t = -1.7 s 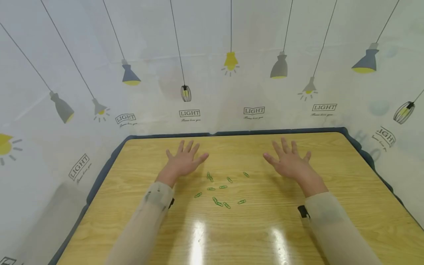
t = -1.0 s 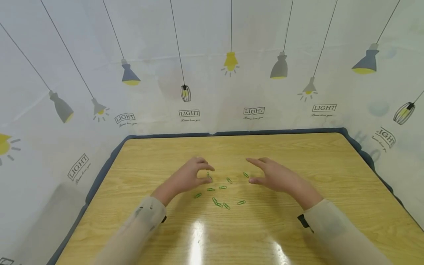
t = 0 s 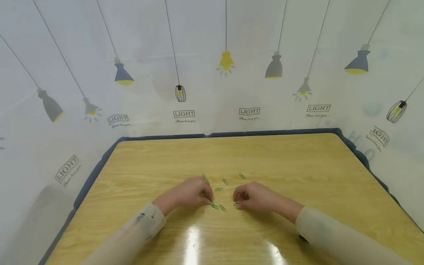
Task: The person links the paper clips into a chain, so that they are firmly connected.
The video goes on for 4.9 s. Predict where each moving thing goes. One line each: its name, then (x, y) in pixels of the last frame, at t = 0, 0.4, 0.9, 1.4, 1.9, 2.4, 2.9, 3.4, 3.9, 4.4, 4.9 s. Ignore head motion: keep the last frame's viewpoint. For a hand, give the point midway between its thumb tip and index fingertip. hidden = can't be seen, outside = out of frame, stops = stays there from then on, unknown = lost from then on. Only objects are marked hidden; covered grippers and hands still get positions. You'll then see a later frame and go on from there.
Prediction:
green paper clip: (211, 202) (210, 202) (212, 190) (214, 179) (217, 173) (222, 170) (221, 170) (220, 168) (221, 170) stops
green paper clip: (237, 204) (237, 204) (237, 191) (237, 177) (230, 169) (225, 167) (225, 169) (226, 170) (227, 168) stops
left hand: (213, 199) (209, 196) (207, 189) (214, 177) (217, 169) (221, 167) (220, 166) (219, 166) (220, 171) (226, 167) (221, 167)
right hand: (235, 202) (237, 202) (238, 190) (237, 176) (231, 167) stops

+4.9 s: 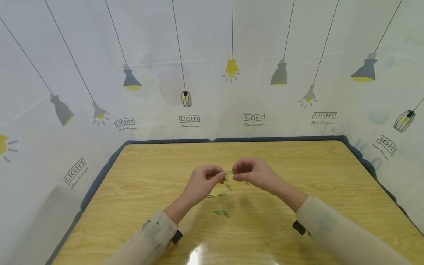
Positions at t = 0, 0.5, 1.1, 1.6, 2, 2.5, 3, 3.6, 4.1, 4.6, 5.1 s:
green paper clip: (246, 183) (246, 183) (246, 183) (244, 184) (245, 183) (244, 168) (235, 154) (231, 169) (234, 173) (237, 172) (236, 166)
right hand: (233, 172) (242, 168) (244, 179) (243, 181) (244, 179) (243, 164) (235, 155) (232, 167) (236, 170) (239, 168) (238, 166)

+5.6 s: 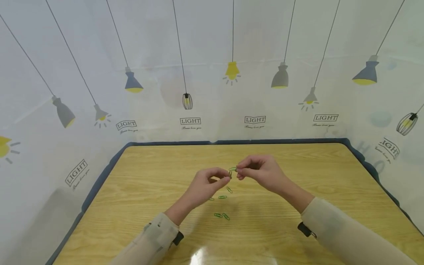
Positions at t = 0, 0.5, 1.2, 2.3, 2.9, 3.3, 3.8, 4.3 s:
green paper clip: (233, 169) (231, 171) (225, 167) (221, 170) (224, 171) (223, 168) (223, 166) (221, 162)
green paper clip: (229, 190) (229, 190) (229, 190) (229, 190) (230, 191) (231, 182) (231, 162) (227, 158)
left hand: (230, 174) (235, 170) (226, 170) (222, 171) (224, 171) (224, 168) (225, 166) (222, 162)
right hand: (237, 168) (234, 169) (232, 165) (228, 186) (230, 187) (230, 178) (236, 158) (231, 154)

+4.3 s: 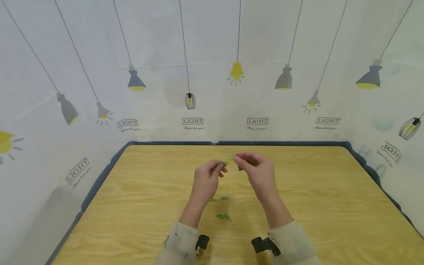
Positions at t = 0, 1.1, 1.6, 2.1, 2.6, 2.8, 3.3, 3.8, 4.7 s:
green paper clip: (231, 159) (229, 165) (231, 162) (232, 159) (230, 158) (230, 159) (228, 162) (220, 159) (220, 161)
left hand: (225, 163) (227, 164) (225, 163) (227, 162) (229, 163) (229, 161) (226, 161) (219, 157) (218, 159)
right hand: (234, 156) (231, 161) (235, 159) (236, 158) (233, 157) (232, 158) (230, 159) (225, 172) (225, 213)

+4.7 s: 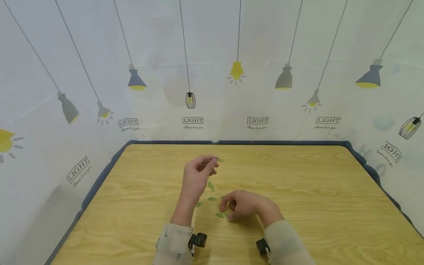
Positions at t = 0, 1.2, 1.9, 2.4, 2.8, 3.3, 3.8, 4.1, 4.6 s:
green paper clip: (220, 160) (223, 163) (224, 166) (227, 168) (226, 169) (225, 169) (229, 165) hidden hidden
green paper clip: (228, 216) (230, 213) (235, 176) (237, 162) (229, 167) (230, 169) (234, 162) (229, 164) (227, 167)
left hand: (218, 158) (220, 161) (222, 163) (225, 165) (225, 165) (223, 165) (230, 168) (229, 162) (226, 163)
right hand: (225, 212) (231, 210) (235, 174) (238, 160) (232, 164) (232, 165) (236, 162) (231, 165) (228, 167)

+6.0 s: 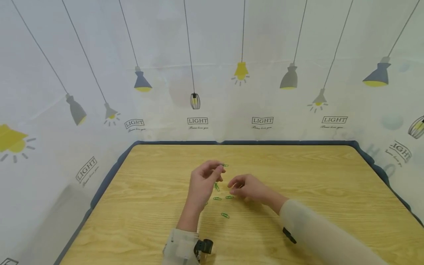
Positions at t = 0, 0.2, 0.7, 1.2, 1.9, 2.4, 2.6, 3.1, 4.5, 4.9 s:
green paper clip: (229, 197) (229, 197) (229, 199) (230, 200) (240, 171) (236, 153) (231, 157) (232, 166) stops
right hand: (229, 186) (229, 192) (229, 195) (230, 196) (239, 168) (237, 153) (233, 157) (233, 163) stops

